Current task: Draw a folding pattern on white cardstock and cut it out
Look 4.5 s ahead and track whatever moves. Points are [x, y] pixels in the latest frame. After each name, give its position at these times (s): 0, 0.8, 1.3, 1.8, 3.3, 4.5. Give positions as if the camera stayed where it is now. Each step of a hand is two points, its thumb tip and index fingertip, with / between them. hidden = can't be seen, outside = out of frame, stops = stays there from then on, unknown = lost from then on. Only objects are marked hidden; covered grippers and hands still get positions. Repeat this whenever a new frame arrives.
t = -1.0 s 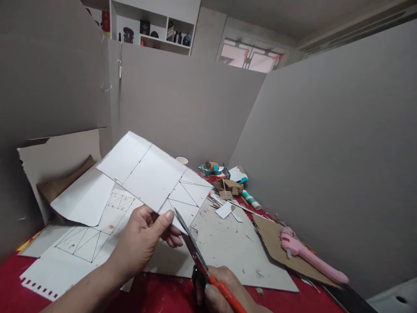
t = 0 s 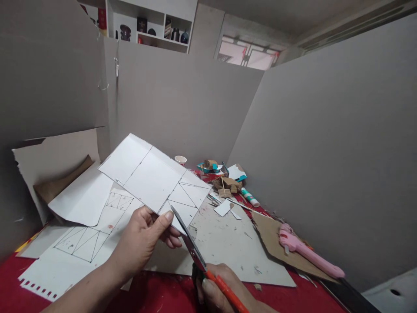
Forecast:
white cardstock with drawn pattern: [154, 179] [157, 182] [158, 183] [158, 184] [134, 168] [195, 198]
large scissors with orange and green handles: [203, 268] [204, 266] [204, 266] [203, 267] [202, 268] [244, 228]
left hand: [178, 210]/[175, 227] [175, 207]/[179, 234] [176, 209]/[179, 239] [177, 210]/[181, 237] [153, 193]/[153, 200] [201, 249]/[199, 261]
right hand: [202, 281]/[213, 301] [209, 279]/[214, 295] [211, 282]/[211, 301] [210, 279]/[213, 300] [210, 303]/[215, 299] [218, 234]/[214, 244]

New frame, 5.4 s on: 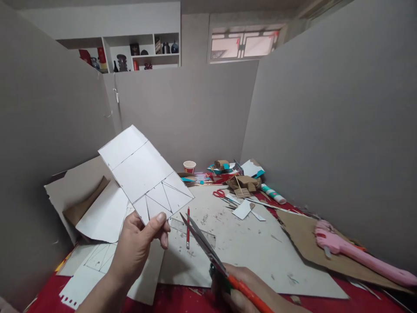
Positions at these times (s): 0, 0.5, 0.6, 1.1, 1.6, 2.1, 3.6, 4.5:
white cardstock with drawn pattern: [145, 175] [163, 181] [164, 182] [166, 184] [165, 184] [166, 184] [169, 187] [170, 189]
large scissors with orange and green handles: [220, 268] [221, 274] [222, 274] [220, 271] [220, 271] [223, 276] stops
left hand: [165, 214]/[165, 226] [181, 223]/[181, 240] [181, 223]/[182, 240] [182, 225]/[183, 243] [182, 227]/[183, 244] [183, 228]/[182, 247] [185, 226]/[183, 250] [187, 231]/[185, 256]
right hand: [226, 291]/[223, 300] [227, 298]/[233, 305] [228, 295]/[234, 305] [227, 294]/[235, 308] [232, 297]/outside [224, 293]/outside [225, 295]/[240, 308] [223, 291]/[241, 305]

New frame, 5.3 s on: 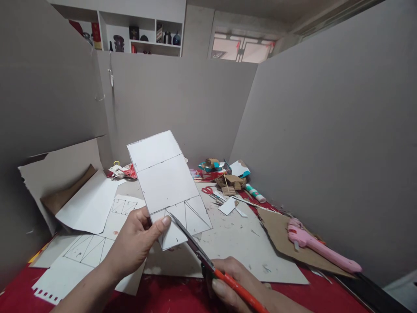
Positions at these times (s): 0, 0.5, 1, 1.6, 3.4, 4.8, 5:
white cardstock with drawn pattern: [167, 186] [167, 187] [168, 189] [169, 188] [174, 192] [145, 173] [148, 176]
large scissors with orange and green handles: [208, 265] [208, 266] [208, 265] [207, 264] [211, 269] [201, 263] [196, 263]
left hand: [173, 217]/[178, 216] [173, 216]/[178, 217] [175, 218]/[174, 228] [179, 221]/[176, 233] [165, 211]/[173, 201] [147, 195]/[149, 187] [150, 197]/[152, 192]
right hand: [211, 281]/[222, 299] [213, 284]/[227, 297] [212, 283]/[225, 300] [210, 283]/[225, 295] [218, 283]/[235, 311] [203, 285]/[218, 286] [207, 276]/[215, 279]

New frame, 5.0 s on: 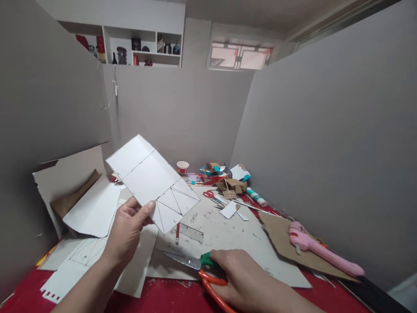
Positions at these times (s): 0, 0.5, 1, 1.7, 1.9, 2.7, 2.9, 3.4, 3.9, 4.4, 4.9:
white cardstock with drawn pattern: [151, 180] [163, 184] [172, 201] [173, 202] [174, 203] [179, 210] [181, 208] [152, 190] [133, 180] [135, 179] [142, 179]
large scissors with orange and green handles: [199, 266] [203, 274] [203, 274] [203, 274] [203, 274] [203, 274] [203, 274] [198, 271] [207, 271] [202, 252] [205, 254]
left hand: [154, 200]/[155, 196] [169, 211]/[169, 210] [180, 218]/[181, 215] [181, 220]/[179, 215] [183, 221]/[182, 215] [183, 221]/[184, 220] [183, 219]/[185, 216] [161, 203]/[163, 206] [147, 196]/[147, 198] [150, 196]/[149, 205] [155, 198]/[154, 204]
right hand: [210, 278]/[217, 281] [195, 246]/[190, 249] [197, 245]/[203, 266] [203, 248]/[205, 263] [201, 247]/[200, 260] [199, 250]/[188, 244] [198, 247]/[189, 240] [224, 283]/[210, 269] [229, 292]/[228, 283] [211, 286]/[216, 281] [213, 278]/[223, 286]

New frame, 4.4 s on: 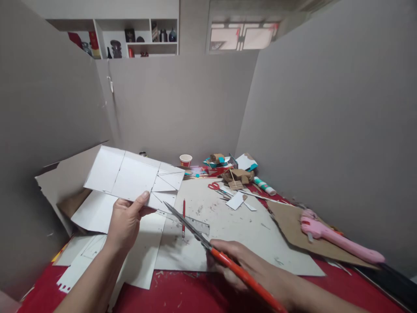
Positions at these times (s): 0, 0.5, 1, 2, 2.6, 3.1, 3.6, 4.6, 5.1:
white cardstock with drawn pattern: [134, 177] [142, 176] [155, 184] [154, 188] [155, 187] [155, 184] [194, 211] [175, 194] [158, 181]
large scissors with orange and green handles: [207, 245] [209, 247] [210, 249] [211, 253] [209, 250] [195, 259] [198, 260] [205, 261] [199, 260]
left hand: [150, 192]/[150, 202] [156, 194]/[156, 201] [167, 202]/[164, 207] [166, 204]/[158, 213] [166, 204]/[161, 210] [165, 202]/[165, 204] [198, 229]/[199, 227] [180, 209]/[177, 211] [161, 197]/[159, 206]
right hand: [217, 279]/[221, 274] [218, 272]/[229, 278] [215, 273]/[230, 277] [215, 270]/[232, 279] [212, 269]/[230, 275] [211, 270]/[212, 264] [215, 249]/[203, 251] [216, 279]/[211, 266] [239, 278]/[224, 270]

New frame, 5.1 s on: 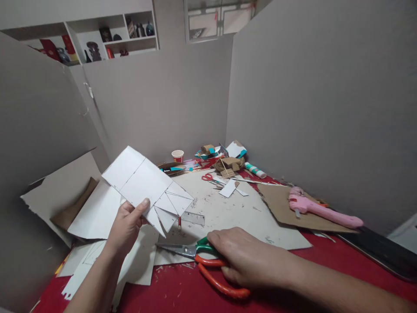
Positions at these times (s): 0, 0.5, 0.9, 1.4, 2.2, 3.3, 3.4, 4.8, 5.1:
white cardstock with drawn pattern: [145, 184] [135, 186] [141, 189] [140, 191] [143, 196] [149, 198] [151, 198] [150, 194] [151, 194]
large scissors with orange and green handles: [195, 252] [220, 255] [210, 253] [210, 255] [213, 267] [212, 272] [212, 271] [208, 258] [210, 258]
left hand: [150, 199]/[150, 208] [142, 198]/[145, 200] [144, 202]/[147, 206] [144, 204]/[147, 210] [145, 209]/[151, 206] [147, 207]/[155, 204] [147, 208]/[155, 206] [147, 203]/[155, 200] [148, 204]/[156, 200]
right hand: [232, 264]/[219, 258] [238, 288]/[241, 275] [238, 293]/[228, 284] [222, 291]/[225, 285] [224, 304]/[230, 298] [230, 307]/outside unknown

